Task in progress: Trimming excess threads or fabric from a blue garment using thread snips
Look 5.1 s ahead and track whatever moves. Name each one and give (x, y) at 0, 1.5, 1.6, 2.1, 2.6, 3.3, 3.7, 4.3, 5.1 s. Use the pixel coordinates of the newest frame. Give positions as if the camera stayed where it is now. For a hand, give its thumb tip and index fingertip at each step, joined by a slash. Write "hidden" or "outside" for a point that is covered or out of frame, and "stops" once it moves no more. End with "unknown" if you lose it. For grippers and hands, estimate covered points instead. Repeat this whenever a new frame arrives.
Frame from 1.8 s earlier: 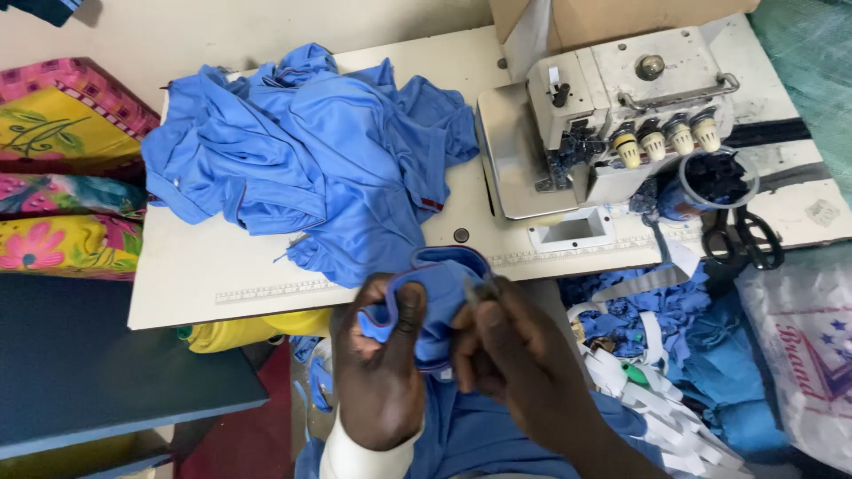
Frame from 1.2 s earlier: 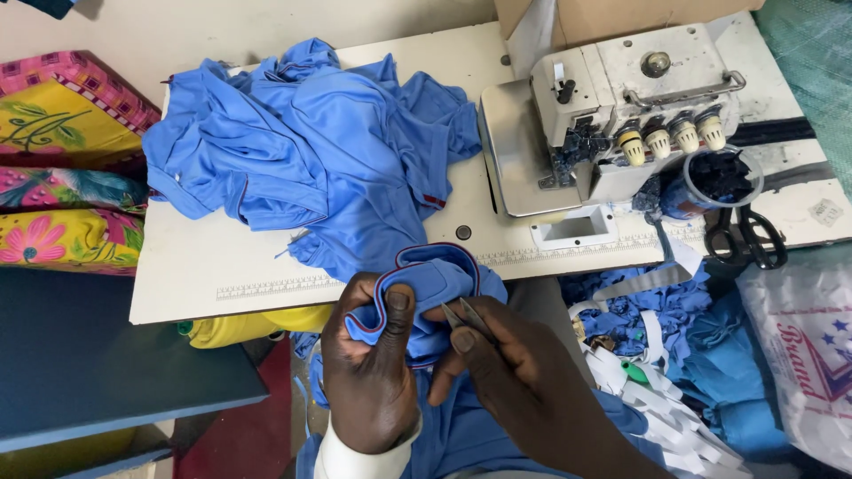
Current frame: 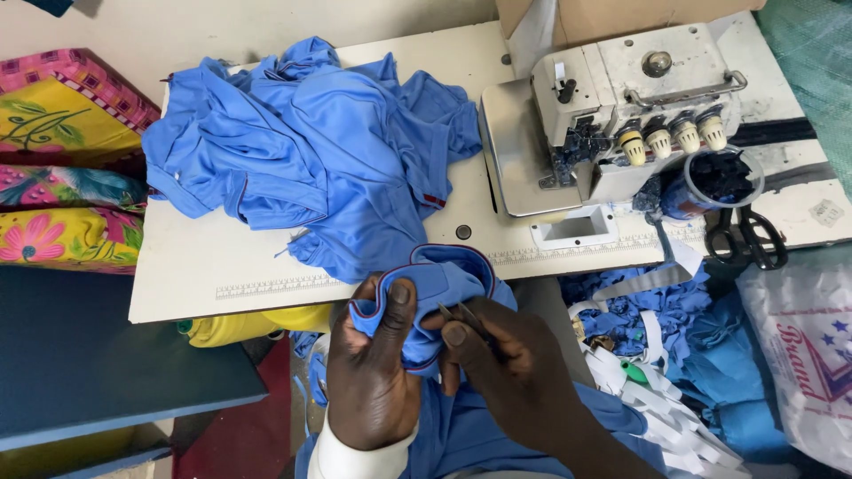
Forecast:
blue garment with red trim: (423, 326) (420, 336) (420, 337) (426, 343) (433, 333) (417, 339) (416, 339) (436, 297) (414, 339)
dark metal thread snips: (471, 326) (467, 334) (467, 334) (470, 332) (476, 303) (463, 334) (461, 334) (478, 313) (458, 335)
left hand: (401, 282)/(417, 289) (398, 297)/(402, 312) (400, 296)/(404, 311) (412, 300)/(415, 314) (422, 303)/(435, 289) (399, 303)/(398, 331) (402, 304)/(405, 330) (436, 312)/(444, 346) (394, 312)/(406, 301)
right hand: (451, 330)/(422, 330) (447, 341)/(413, 328) (449, 343)/(412, 327) (454, 337)/(425, 339) (468, 314)/(447, 309) (445, 345)/(420, 332) (444, 345)/(416, 329) (449, 315)/(446, 363) (442, 347)/(419, 345)

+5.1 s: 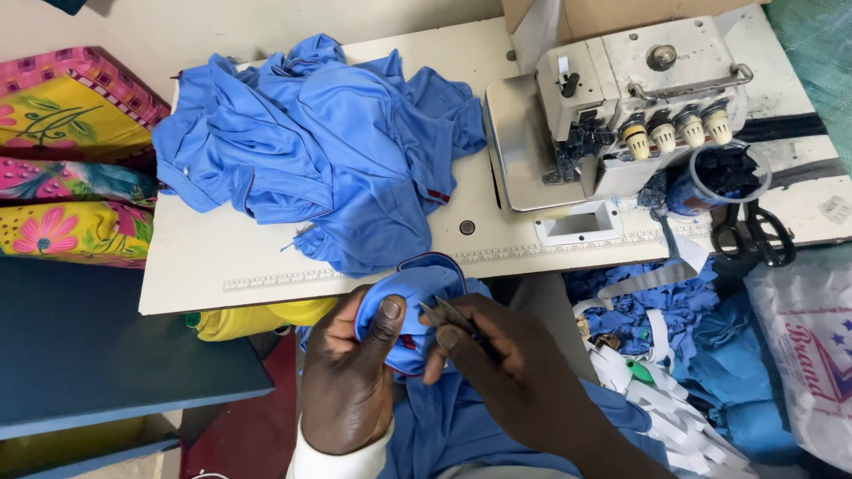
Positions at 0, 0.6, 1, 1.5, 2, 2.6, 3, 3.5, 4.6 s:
blue garment with red trim: (415, 326) (417, 326) (421, 325) (438, 319) (418, 323) stops
dark metal thread snips: (458, 322) (458, 319) (461, 319) (477, 281) (458, 320) (453, 320) (451, 320) (454, 318) (464, 317)
left hand: (396, 300)/(408, 290) (400, 300)/(416, 291) (403, 299)/(422, 306) (428, 308)/(439, 273) (399, 301)/(402, 283) (402, 304)/(405, 284) (402, 303)/(410, 285) (410, 305)/(417, 287) (396, 302)/(402, 291)
right hand: (442, 333)/(420, 332) (444, 333)/(418, 330) (448, 327)/(424, 321) (469, 291)/(459, 314) (443, 331)/(429, 349) (439, 332)/(412, 331) (439, 331)/(413, 325) (437, 322)/(443, 365) (450, 329)/(418, 316)

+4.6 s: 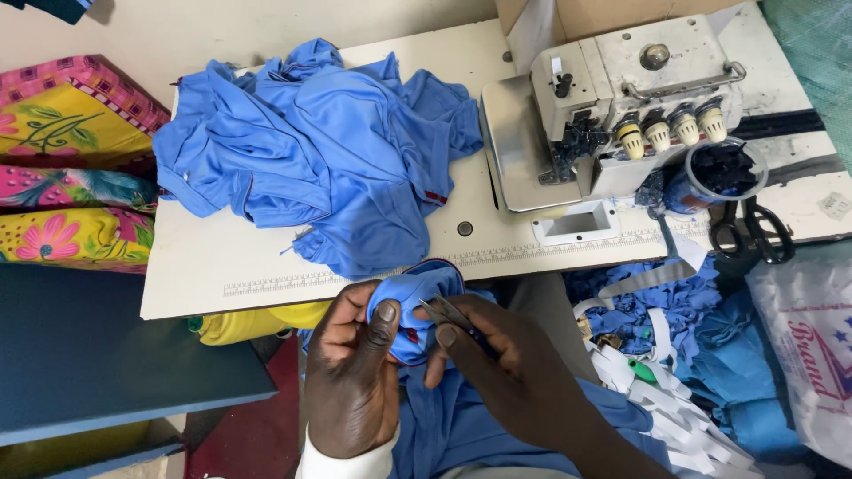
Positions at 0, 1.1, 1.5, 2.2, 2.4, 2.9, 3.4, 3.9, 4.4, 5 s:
blue garment with red trim: (413, 326) (419, 325) (432, 328) (437, 330) (429, 330) (398, 333) (398, 332) (403, 327) (406, 327) (396, 331)
dark metal thread snips: (455, 319) (454, 311) (491, 286) (493, 277) (491, 280) (436, 329) (437, 326) (438, 321) (447, 315) (433, 328)
left hand: (389, 305)/(395, 294) (400, 305)/(408, 297) (409, 305)/(421, 293) (411, 329)/(425, 321) (388, 314)/(406, 305) (371, 306)/(393, 302) (373, 307)/(393, 304) (380, 307)/(405, 306) (382, 303)/(396, 287) (374, 302)/(394, 328)
right hand: (441, 332)/(411, 318) (438, 321)/(425, 335) (452, 294)/(449, 256) (460, 288)/(467, 295) (463, 285)/(455, 275) (427, 343)/(404, 337) (425, 341)/(403, 337) (426, 333)/(413, 348) (439, 326)/(413, 325) (419, 340)/(405, 361)

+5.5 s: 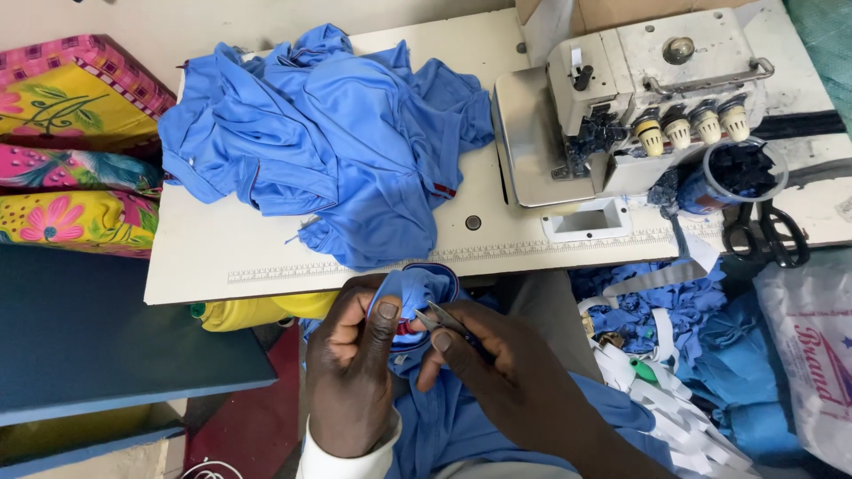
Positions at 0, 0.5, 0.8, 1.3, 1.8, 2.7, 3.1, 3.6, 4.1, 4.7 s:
blue garment with red trim: (411, 326) (412, 330) (422, 329) (422, 327) (421, 333) (421, 308) (435, 326) stops
dark metal thread snips: (449, 322) (448, 329) (454, 313) (460, 305) (455, 324) (463, 320) (490, 301) (485, 295) (465, 335) (472, 331)
left hand: (390, 298)/(409, 318) (393, 295)/(408, 324) (413, 302)/(427, 327) (411, 313)/(416, 299) (412, 316)/(417, 308) (423, 323)/(433, 323) (422, 323)/(429, 312) (444, 349)/(443, 327) (415, 322)/(425, 329) (417, 321)/(429, 306)
right hand: (435, 335)/(417, 352) (436, 337)/(425, 367) (438, 326)/(441, 360) (456, 316)/(434, 321) (446, 338)/(423, 339) (450, 330)/(441, 372) (458, 311)/(443, 278) (459, 305)/(456, 303) (457, 350)/(458, 382) (461, 343)/(435, 346)

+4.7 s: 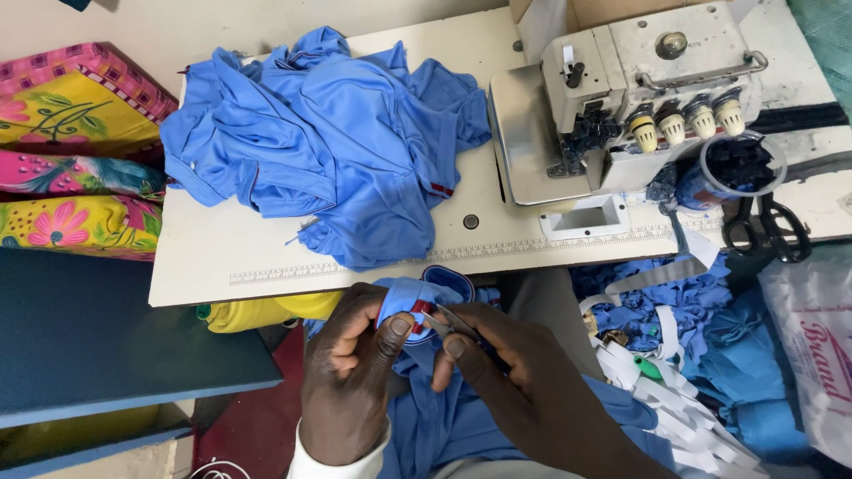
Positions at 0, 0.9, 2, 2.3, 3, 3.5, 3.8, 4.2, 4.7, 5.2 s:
blue garment with red trim: (419, 323) (419, 323) (422, 321) (424, 321) (437, 323) (445, 325) (433, 326) (412, 320) (412, 319) (424, 324)
dark metal thread snips: (459, 327) (454, 329) (459, 325) (458, 325) (489, 287) (480, 285) (480, 281) (449, 326) (447, 322) (446, 300)
left hand: (407, 318)/(420, 303) (410, 321)/(420, 323) (411, 319)/(403, 291) (411, 321)/(407, 295) (431, 330)/(429, 301) (435, 334)/(441, 321) (410, 319)/(426, 312) (396, 304)/(414, 293) (396, 304)/(415, 299) (419, 312)/(435, 301)
right hand: (448, 338)/(424, 342) (445, 342)/(437, 369) (450, 336)/(436, 360) (450, 337)/(432, 357) (459, 307)/(455, 291) (455, 291)/(461, 316) (462, 283)/(455, 290) (440, 337)/(432, 360) (437, 334)/(430, 357) (436, 313)/(441, 343)

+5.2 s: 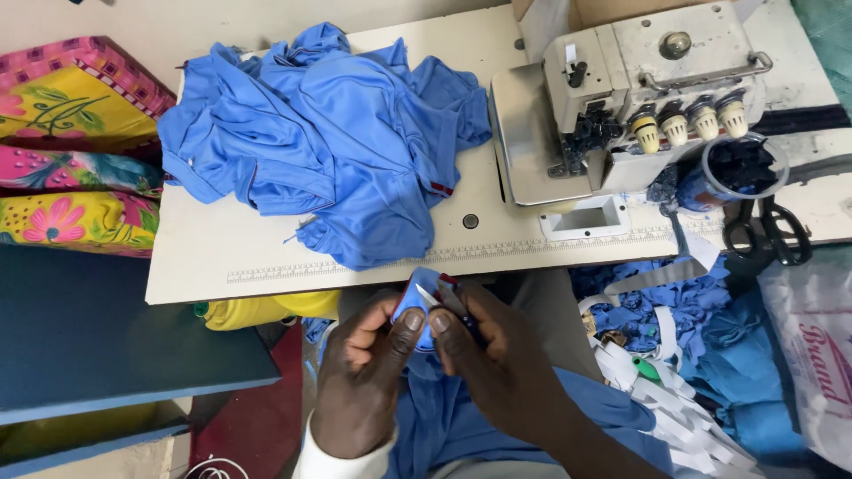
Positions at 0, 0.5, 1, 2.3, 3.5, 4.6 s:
blue garment with red trim: (425, 326) (446, 323) (436, 324) (420, 326) (413, 322) (433, 325)
dark metal thread snips: (447, 302) (482, 278) (494, 273) (456, 322) (450, 325) (487, 298)
left hand: (419, 314)/(436, 303) (432, 337)/(435, 301) (411, 318)/(424, 292) (404, 314)/(422, 292) (400, 310)/(401, 278) (414, 318)/(411, 286)
right hand: (437, 316)/(442, 345) (456, 288)/(454, 294) (479, 280)/(466, 267) (442, 333)/(445, 366) (440, 340)/(419, 343) (459, 306)/(465, 319)

